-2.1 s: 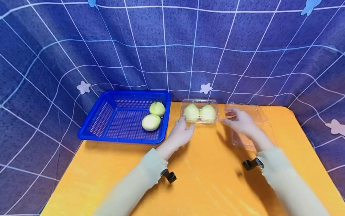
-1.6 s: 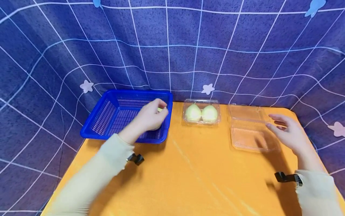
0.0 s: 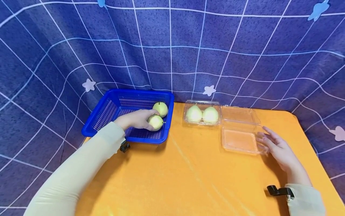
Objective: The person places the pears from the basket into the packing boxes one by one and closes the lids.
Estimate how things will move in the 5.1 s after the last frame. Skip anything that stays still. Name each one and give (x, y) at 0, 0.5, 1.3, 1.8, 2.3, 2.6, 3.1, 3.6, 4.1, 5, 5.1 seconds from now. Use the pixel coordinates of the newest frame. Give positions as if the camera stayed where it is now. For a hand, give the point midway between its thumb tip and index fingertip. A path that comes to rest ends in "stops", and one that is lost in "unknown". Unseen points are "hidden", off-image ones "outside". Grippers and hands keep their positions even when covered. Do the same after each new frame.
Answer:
pale yellow-green pear: (155, 122) (156, 124) (154, 117) (156, 105) (208, 117) (233, 125) (244, 129) (250, 140) stops
left hand: (154, 123) (155, 125) (152, 114) (157, 102) (207, 110) (230, 117) (243, 122) (243, 130) (246, 135) (249, 137) (249, 137)

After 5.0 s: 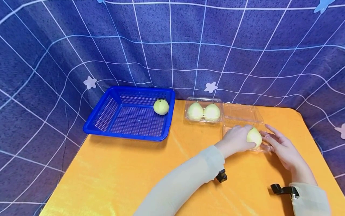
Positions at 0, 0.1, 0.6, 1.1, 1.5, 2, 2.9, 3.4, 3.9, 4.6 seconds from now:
pale yellow-green pear: (161, 107) (161, 107) (161, 107) (161, 107) (161, 107) (161, 107) (161, 107) (161, 113) (156, 112) (173, 103)
left hand: (251, 135) (251, 135) (240, 124) (192, 107) (160, 96) (150, 102) (158, 107) (160, 115) (156, 114) (175, 103)

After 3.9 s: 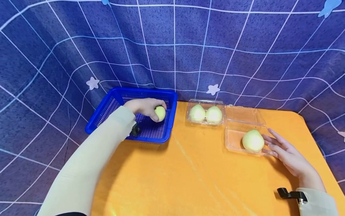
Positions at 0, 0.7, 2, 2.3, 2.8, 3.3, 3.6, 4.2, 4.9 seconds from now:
pale yellow-green pear: (158, 113) (177, 104) (238, 129) (241, 132) (242, 135) (240, 135) (239, 135) (238, 135) (238, 138)
left hand: (158, 115) (178, 104) (237, 129) (241, 132) (239, 134) (238, 135) (236, 133) (235, 133) (228, 127)

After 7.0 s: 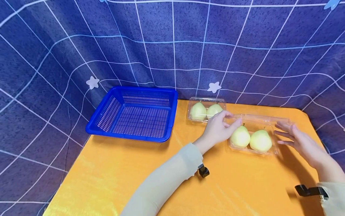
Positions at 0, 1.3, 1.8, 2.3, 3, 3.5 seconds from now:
left hand: (234, 119) (229, 141) stops
right hand: (280, 124) (273, 144) (273, 150) stops

